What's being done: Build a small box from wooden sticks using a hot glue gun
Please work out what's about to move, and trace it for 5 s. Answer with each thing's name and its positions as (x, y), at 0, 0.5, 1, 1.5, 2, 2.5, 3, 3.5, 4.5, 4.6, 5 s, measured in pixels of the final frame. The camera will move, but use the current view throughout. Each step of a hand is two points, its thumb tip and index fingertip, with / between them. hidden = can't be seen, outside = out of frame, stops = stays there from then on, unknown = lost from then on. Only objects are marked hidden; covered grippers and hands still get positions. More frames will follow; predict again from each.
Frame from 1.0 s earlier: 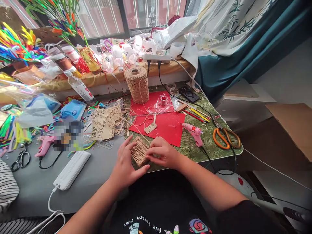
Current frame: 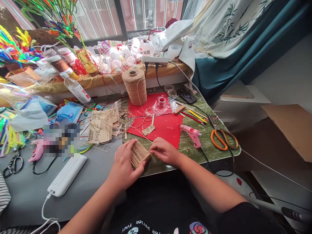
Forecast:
small wooden stick box: (139, 155) (143, 153) (145, 148) (145, 151) (145, 150) (147, 148) (149, 148) (149, 148) (153, 145) stops
strand of jute twine: (149, 142) (150, 142) (156, 139) (153, 142) (154, 141) (156, 140) (160, 141) (160, 141) (160, 138) stops
left hand: (143, 161)/(137, 141) (150, 156)/(143, 135) (148, 158)/(138, 142) (147, 164)/(140, 145) (145, 161)/(140, 146) (153, 156)/(145, 136) (153, 156)/(145, 136) (153, 155)/(146, 136) (154, 156)/(162, 147) stops
right hand: (151, 152)/(151, 154) (150, 155)/(149, 155) (157, 151)/(155, 151) (156, 153)/(153, 152) (157, 152)/(154, 151) (158, 151)/(155, 149) (164, 145)/(162, 145) (164, 145)/(162, 146) stops

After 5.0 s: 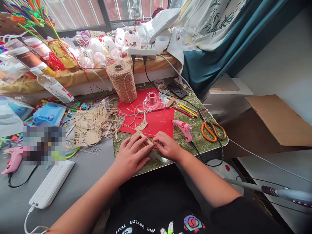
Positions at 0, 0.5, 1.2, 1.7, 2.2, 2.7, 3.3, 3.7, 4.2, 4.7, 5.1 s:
small wooden stick box: (145, 143) (138, 147) (138, 146) (141, 145) (145, 144) (137, 147) (132, 152) (137, 155) (137, 153) (141, 148) (138, 149)
strand of jute twine: (152, 135) (150, 137) (150, 138) (151, 137) (152, 136) (149, 137) (142, 140) (142, 141) (144, 140) (150, 138) (149, 141)
left hand: (146, 157)/(154, 146) (136, 167)/(140, 162) (137, 165)/(141, 161) (143, 154)/(142, 146) (149, 148)/(146, 129) (139, 155)/(133, 149) (134, 162)/(127, 157) (144, 156)/(145, 150) (143, 154)/(141, 142) (143, 156)/(140, 149) (137, 160)/(132, 155)
right hand: (155, 143)/(153, 146) (155, 143)/(153, 145) (154, 143)/(153, 146) (154, 144)/(154, 146) (154, 144)/(152, 146) (153, 145)/(150, 147) (145, 150)/(146, 152) (144, 152)/(144, 154) (144, 152)/(144, 154) (152, 147)/(152, 147) (151, 146)/(152, 146)

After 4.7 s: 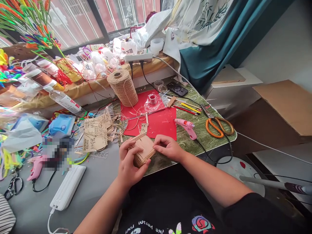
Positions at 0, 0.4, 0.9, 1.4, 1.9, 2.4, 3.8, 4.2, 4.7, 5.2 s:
strand of jute twine: (152, 140) (151, 142) (151, 142) (151, 144) (151, 143) (151, 144) (151, 149) (152, 148) (152, 147) (152, 145)
left hand: (147, 158)/(142, 151) (142, 162)/(136, 157) (140, 163)/(137, 158) (151, 152)/(149, 151) (151, 153)/(150, 149) (151, 153)/(150, 151) (151, 152)/(149, 150) (151, 153)/(149, 151) (151, 152)/(149, 150) (151, 153)/(148, 139)

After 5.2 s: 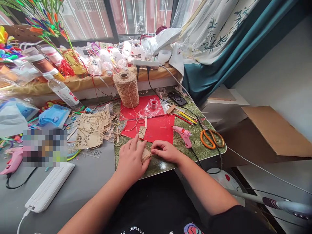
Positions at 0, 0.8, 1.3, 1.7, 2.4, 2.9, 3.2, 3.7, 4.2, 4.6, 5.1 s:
small wooden stick box: (145, 155) (143, 151) (138, 154) (144, 156) (144, 151) (141, 151) (141, 152) (140, 151) (145, 150) (146, 152) (141, 153)
left hand: (148, 156)/(147, 142) (145, 160)/(138, 151) (138, 166)/(132, 157) (151, 161)/(145, 141) (147, 160)/(139, 148) (142, 162)/(135, 150) (142, 163)/(134, 151) (139, 155)/(137, 145) (147, 152)/(146, 136) (152, 160)/(148, 142) (145, 167)/(146, 149)

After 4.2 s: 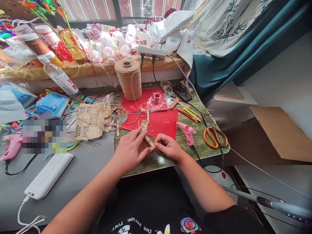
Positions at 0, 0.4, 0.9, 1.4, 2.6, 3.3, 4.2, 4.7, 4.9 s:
small wooden stick box: (146, 146) (147, 147) (142, 148) (139, 147) (146, 148) (141, 146) (136, 150) (140, 149) (144, 146)
strand of jute twine: (153, 140) (153, 141) (153, 142) (153, 144) (152, 144) (154, 138) (147, 147) (147, 146) (153, 141)
left hand: (148, 148)/(148, 131) (153, 156)/(149, 138) (145, 163)/(147, 144) (137, 160)/(131, 137) (153, 152)/(148, 130) (146, 155)/(134, 134) (134, 163)/(127, 140) (149, 155)/(145, 132) (148, 155)/(143, 131)
right hand: (155, 145)/(156, 146) (155, 146)/(157, 147) (155, 147)/(156, 148) (154, 147)/(156, 148) (153, 149)/(155, 149) (157, 146)/(157, 147) (148, 153)/(148, 154) (149, 153)/(150, 153) (155, 149)/(155, 150)

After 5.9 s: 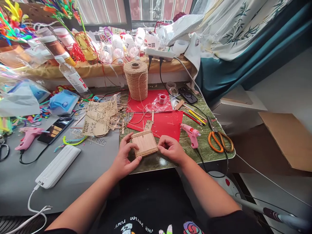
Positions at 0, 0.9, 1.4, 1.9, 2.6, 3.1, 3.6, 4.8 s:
left hand: (140, 156)/(139, 150) (156, 150)/(151, 129) (152, 155)/(139, 130) (147, 156)/(136, 132) (151, 154)/(141, 131) (145, 159)/(138, 135) unknown

